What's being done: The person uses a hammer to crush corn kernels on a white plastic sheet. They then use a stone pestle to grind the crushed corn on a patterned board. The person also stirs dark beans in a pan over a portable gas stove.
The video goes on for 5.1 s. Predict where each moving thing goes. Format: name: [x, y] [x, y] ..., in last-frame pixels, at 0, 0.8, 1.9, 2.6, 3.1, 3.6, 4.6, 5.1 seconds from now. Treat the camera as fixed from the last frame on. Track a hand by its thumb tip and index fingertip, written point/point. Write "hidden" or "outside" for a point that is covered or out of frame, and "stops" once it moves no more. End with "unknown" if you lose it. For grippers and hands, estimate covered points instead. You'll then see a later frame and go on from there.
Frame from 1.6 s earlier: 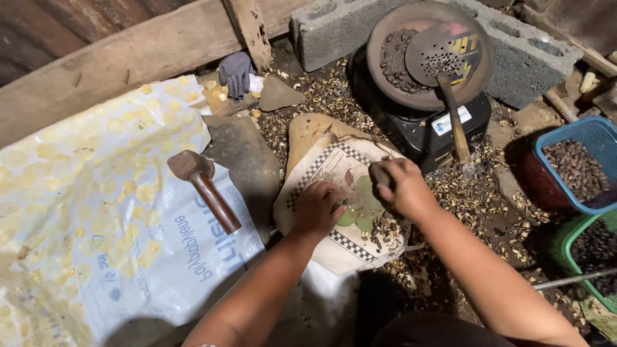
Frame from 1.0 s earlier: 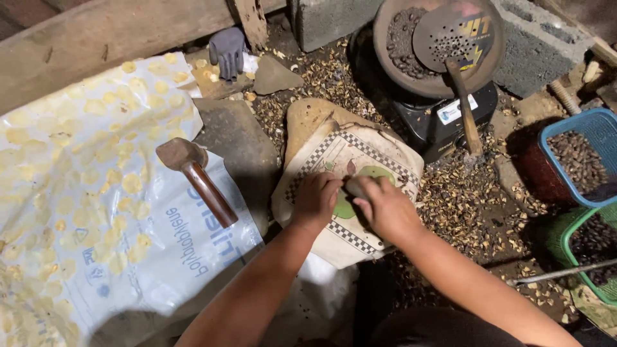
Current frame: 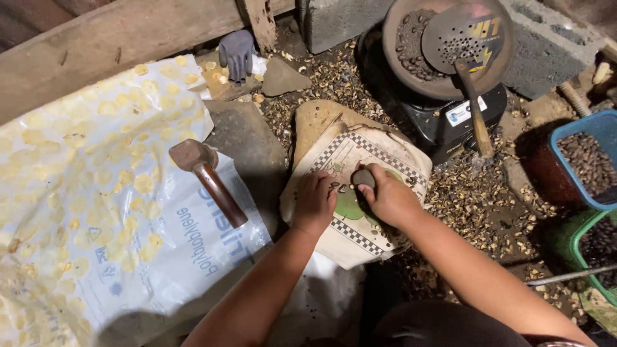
round grey stone pestle: [363, 179] [359, 180] [352, 185] [361, 177] [356, 184] [357, 174] [352, 178] [348, 183]
right hand: [364, 189]/[367, 168] [358, 188]/[363, 168] [356, 197]/[358, 176] [362, 185]/[366, 168] [356, 197]/[361, 176] [357, 187]/[360, 169] [352, 187]/[356, 168] [354, 194]/[354, 172]

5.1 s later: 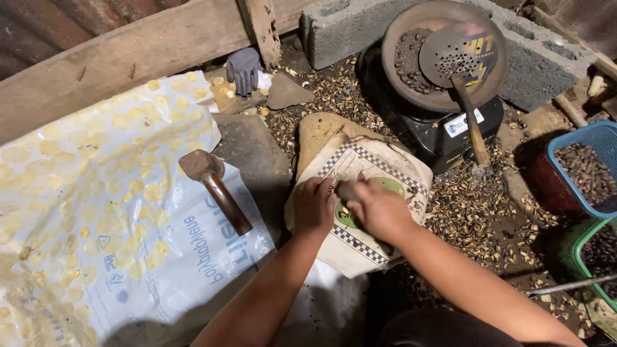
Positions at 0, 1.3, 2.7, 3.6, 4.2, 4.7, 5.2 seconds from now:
round grey stone pestle: [348, 192] [356, 182] [354, 188] [352, 189] [343, 201] [343, 191] [364, 187]
left hand: [337, 196]/[335, 182] [330, 199]/[328, 193] [340, 198]/[335, 189] [341, 203]/[336, 192] [326, 193]/[326, 188] [329, 204]/[329, 185] [330, 210]/[334, 194]
right hand: [354, 202]/[354, 181] [355, 192]/[358, 175] [356, 204]/[358, 181] [355, 205]/[357, 181] [347, 212]/[347, 190] [347, 201]/[346, 178] [368, 203]/[366, 181]

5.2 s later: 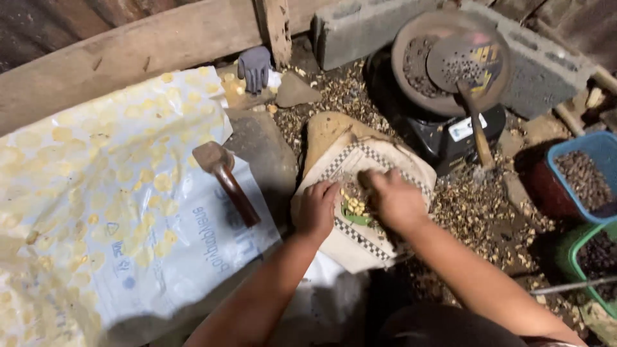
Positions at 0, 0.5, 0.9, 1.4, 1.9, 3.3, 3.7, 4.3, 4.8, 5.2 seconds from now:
round grey stone pestle: [368, 180] [409, 180] stops
handful of yellow kernels: [354, 204] [354, 204] [354, 204] [354, 204] [354, 204] [354, 204] [346, 194] [337, 203] [318, 214] [326, 223]
left hand: [334, 203]/[338, 187] [340, 242]/[331, 212] [338, 261]/[333, 222] [338, 268]/[333, 223] [342, 251]/[335, 217] [351, 230]/[345, 241] [345, 193]/[348, 187] [338, 196]/[340, 191] [312, 191]/[320, 196] [327, 215]/[329, 205]
right hand: [372, 196]/[370, 175] [375, 208]/[378, 204] [369, 209]/[373, 203] [381, 197]/[376, 193] [370, 209]/[369, 200] [365, 195]/[363, 190] [382, 200]/[379, 195] [372, 195]/[369, 190] [360, 192]/[359, 191] [352, 207]/[353, 201]

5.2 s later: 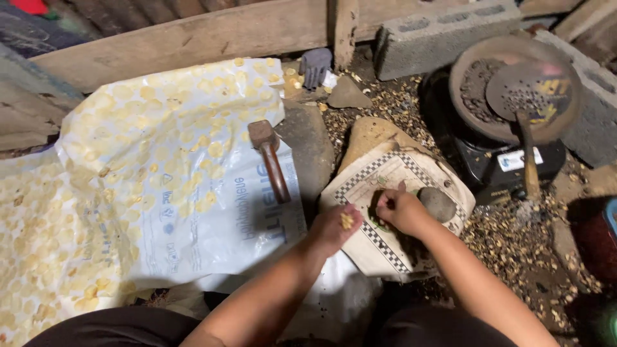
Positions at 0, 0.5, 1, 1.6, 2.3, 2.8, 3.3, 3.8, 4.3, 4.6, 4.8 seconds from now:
square-headed hammer with brown handle: [268, 151] [268, 151] [284, 134] [299, 156] [280, 129] [273, 124] [262, 104] [281, 126] [274, 127] [279, 143] [282, 134]
handful of yellow kernels: [346, 221] hidden hidden hidden hidden hidden [216, 166] stops
white printed plastic sheet: [198, 175] [198, 175] [198, 175] [198, 175] [198, 175] [198, 175] [171, 171] [162, 171] stops
left hand: [349, 216]/[353, 208] [283, 115]/[298, 113] [232, 157]/[233, 148] [259, 154]/[260, 145] [235, 160]/[233, 154] [228, 155]/[226, 146] [278, 145]/[273, 143] [267, 192]/[272, 185] [267, 191]/[273, 187] [228, 162]/[235, 162] [223, 159]/[222, 151]
right hand: [375, 215]/[377, 210] [385, 170]/[382, 155] [289, 146]/[307, 143] [308, 167]/[326, 161] [284, 141]/[306, 135] [279, 135]/[301, 131] [281, 120]/[289, 122] [288, 137]/[310, 135] [280, 140]/[303, 135] [286, 151]/[306, 150] [290, 145]/[312, 141]

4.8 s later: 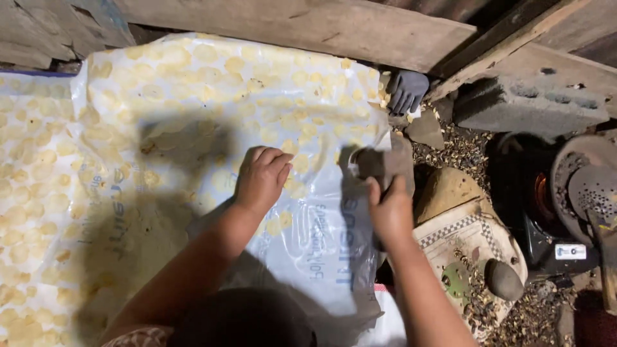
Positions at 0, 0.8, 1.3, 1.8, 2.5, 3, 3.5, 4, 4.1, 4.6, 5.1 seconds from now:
square-headed hammer with brown handle: [381, 176] [415, 192] [377, 178] [412, 181] [362, 187] [356, 193] [352, 194] [358, 189] [377, 181] [343, 189] [360, 192]
left hand: [291, 171]/[292, 161] [328, 178]/[327, 176] [290, 173]/[296, 166] [314, 183]/[318, 178] [314, 184]/[316, 179] [307, 178]/[308, 155] [292, 179]/[292, 167] [308, 189]/[308, 185] [318, 187]/[319, 178] [283, 181]/[281, 167] [311, 192]/[313, 190]
right hand: [371, 184]/[389, 184] [384, 191]/[390, 205] [360, 190]/[380, 190] [384, 191]/[401, 194] [350, 195]/[366, 197] [346, 202]/[366, 203] [344, 199]/[362, 200] [348, 198]/[367, 198] [360, 191]/[378, 195] [333, 203]/[351, 203] [346, 202]/[364, 207]

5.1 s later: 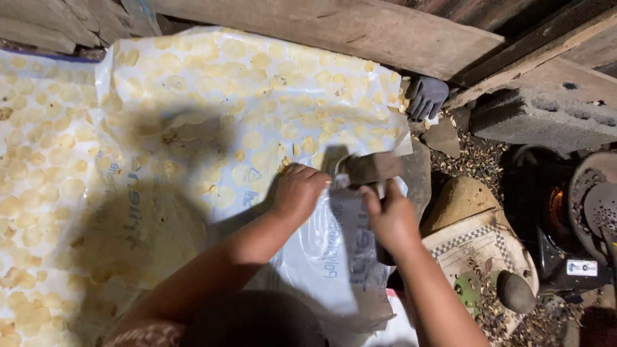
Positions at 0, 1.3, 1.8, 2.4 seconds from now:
square-headed hammer with brown handle: [375, 182] [381, 242] [383, 243] [477, 201]
left hand: [324, 181]/[326, 179] [299, 159]/[302, 146] [310, 152]/[315, 148] [376, 187]/[383, 158]
right hand: [361, 192]/[378, 198] [372, 253]/[387, 260] [373, 252]/[388, 250] [439, 197]/[431, 211]

